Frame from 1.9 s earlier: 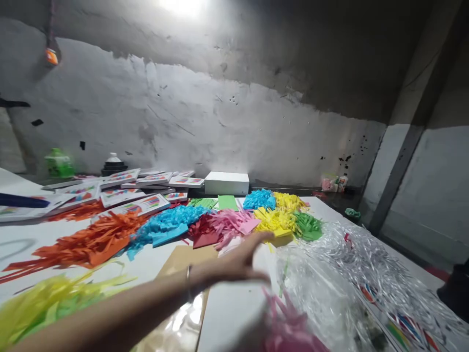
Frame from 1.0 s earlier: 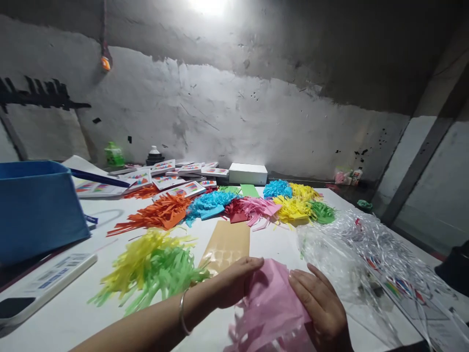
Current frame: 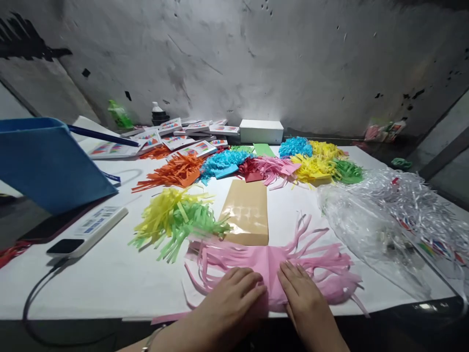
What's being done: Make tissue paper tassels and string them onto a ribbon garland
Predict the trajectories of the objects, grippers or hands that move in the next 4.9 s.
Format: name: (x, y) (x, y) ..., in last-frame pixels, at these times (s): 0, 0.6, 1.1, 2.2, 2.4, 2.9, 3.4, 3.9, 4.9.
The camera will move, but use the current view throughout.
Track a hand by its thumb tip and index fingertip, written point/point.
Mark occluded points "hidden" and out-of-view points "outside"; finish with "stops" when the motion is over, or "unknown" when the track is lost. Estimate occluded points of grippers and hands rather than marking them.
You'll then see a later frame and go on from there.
pink fringed tissue sheet: (270, 276) (270, 276) (274, 278) (270, 264) (265, 268) (263, 270) (263, 270) (263, 279) (264, 279)
left hand: (255, 308)/(266, 294) (258, 300)/(263, 306) (258, 297)/(266, 298) (264, 266)/(265, 250) (258, 272)/(259, 278) (242, 265)/(241, 274) (254, 270)/(256, 273) (249, 278)/(246, 281) (254, 278)/(252, 276)
right hand: (295, 294)/(277, 271) (296, 303)/(286, 305) (296, 294)/(289, 294) (280, 272)/(272, 275) (277, 280)/(269, 277) (283, 260)/(283, 272) (269, 275)/(264, 275) (286, 280)/(278, 284) (278, 275)/(272, 284)

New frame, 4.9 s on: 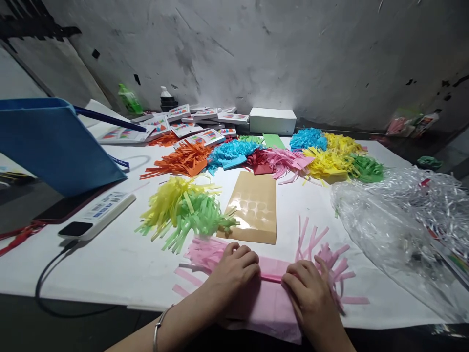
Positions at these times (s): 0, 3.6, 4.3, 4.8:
pink fringed tissue sheet: (271, 278) hidden hidden outside

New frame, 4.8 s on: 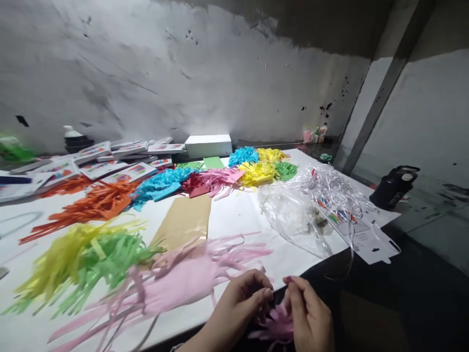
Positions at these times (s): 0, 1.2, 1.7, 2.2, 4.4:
pink fringed tissue sheet: (277, 321) hidden hidden (223, 350) outside
left hand: (275, 292)/(270, 299) (299, 214)/(297, 210) (288, 261)/(286, 270) (219, 302)/(220, 320) (212, 346)/(214, 351)

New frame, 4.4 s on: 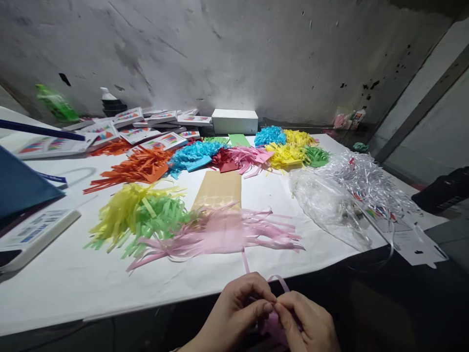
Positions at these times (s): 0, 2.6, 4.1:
pink fringed tissue sheet: (274, 323) (71, 237) (71, 237)
pink fringed tissue sheet: (222, 233) (233, 271) (236, 271)
left hand: (276, 306)/(273, 309) (211, 286)/(224, 283) (211, 282)/(220, 273)

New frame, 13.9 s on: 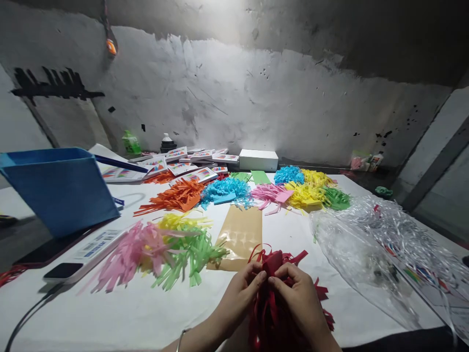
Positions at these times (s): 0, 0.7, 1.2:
right hand: (270, 276)/(273, 284) (276, 279)/(269, 285) (281, 273)/(274, 261)

